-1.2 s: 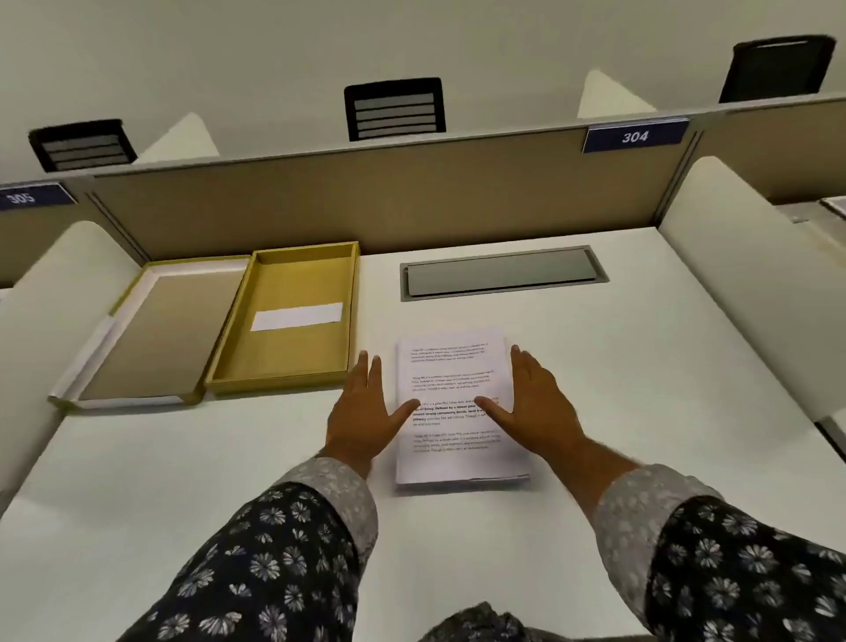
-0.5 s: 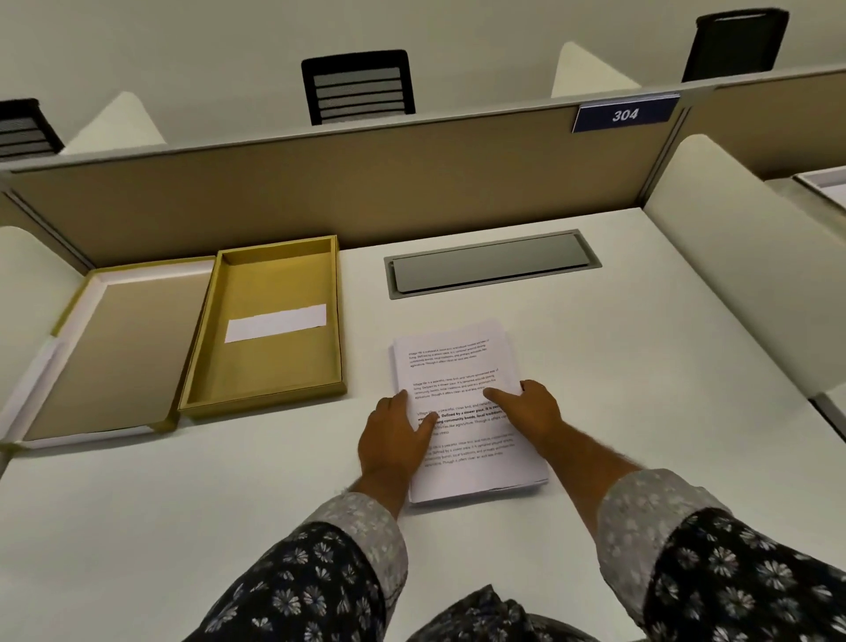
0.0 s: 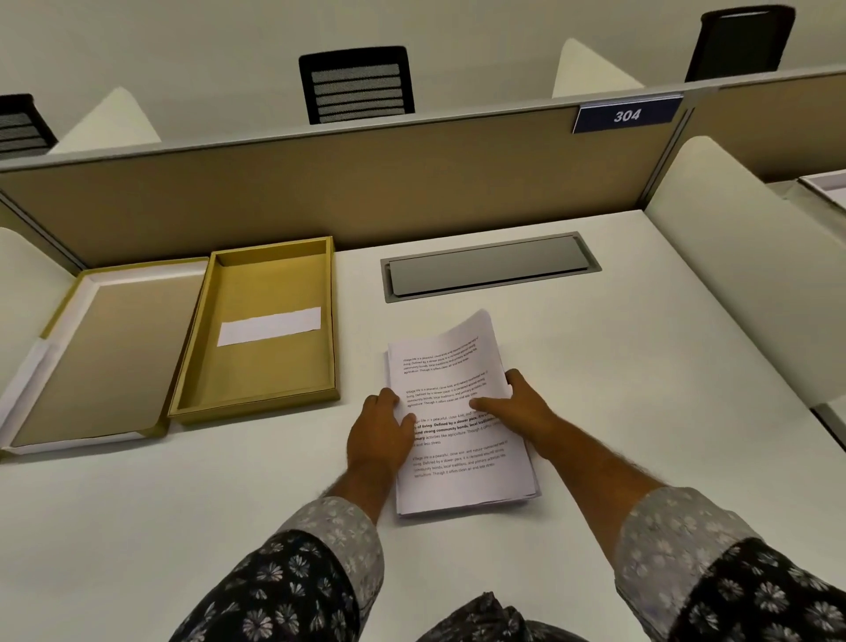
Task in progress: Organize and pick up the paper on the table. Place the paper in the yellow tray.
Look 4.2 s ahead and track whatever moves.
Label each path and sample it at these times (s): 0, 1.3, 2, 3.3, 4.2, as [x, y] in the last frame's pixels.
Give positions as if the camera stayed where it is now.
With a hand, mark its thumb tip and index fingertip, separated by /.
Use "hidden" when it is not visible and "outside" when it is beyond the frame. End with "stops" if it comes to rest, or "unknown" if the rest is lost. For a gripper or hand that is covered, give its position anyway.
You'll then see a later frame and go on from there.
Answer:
stack of printed white paper: [457, 416] [512, 408] [511, 425] [153, 301] [71, 308]
left hand: [412, 412]/[397, 400] [434, 426]/[413, 386] [447, 464]/[432, 445] [219, 369]/[206, 342] [145, 392]/[126, 382]
right hand: [471, 401]/[491, 383] [543, 426]/[554, 385] [542, 461]/[521, 426] [296, 353]/[302, 329] [275, 348]/[297, 332]

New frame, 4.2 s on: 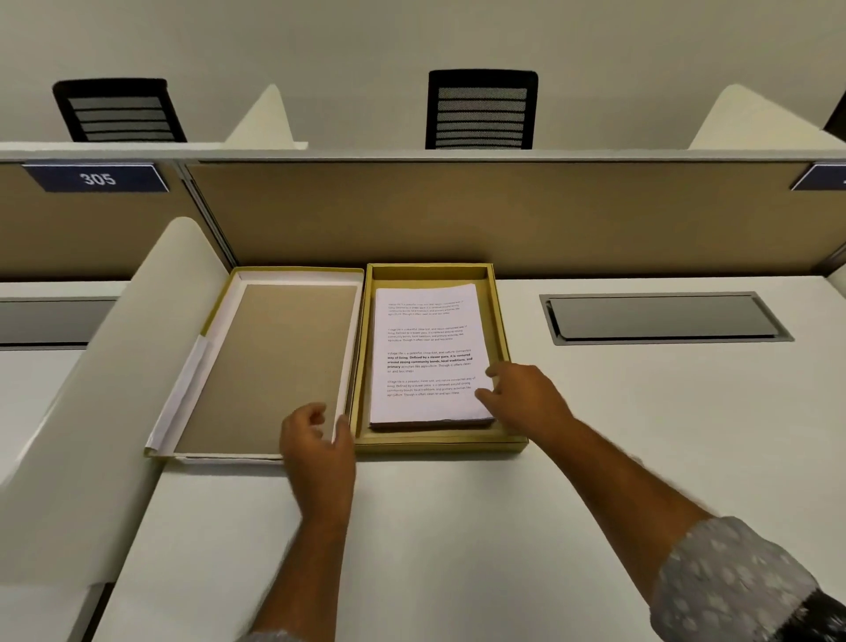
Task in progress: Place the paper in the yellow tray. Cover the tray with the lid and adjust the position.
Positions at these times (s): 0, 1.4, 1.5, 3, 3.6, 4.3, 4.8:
yellow box lid with white panel: [267, 363] [393, 324] [401, 336] [434, 349] [436, 350] [442, 353] [460, 377]
left hand: [341, 420]/[322, 406] [360, 454]/[347, 421] [369, 463]/[361, 426] [370, 357]/[355, 339] [381, 329]/[369, 313] [396, 408]/[374, 385] [480, 493]/[429, 448]
right hand: [477, 389]/[489, 372] [439, 379]/[435, 371] [458, 379]/[453, 386] [504, 380]/[522, 356] [491, 338]/[501, 315] [507, 417]/[517, 384] [572, 499]/[585, 438]

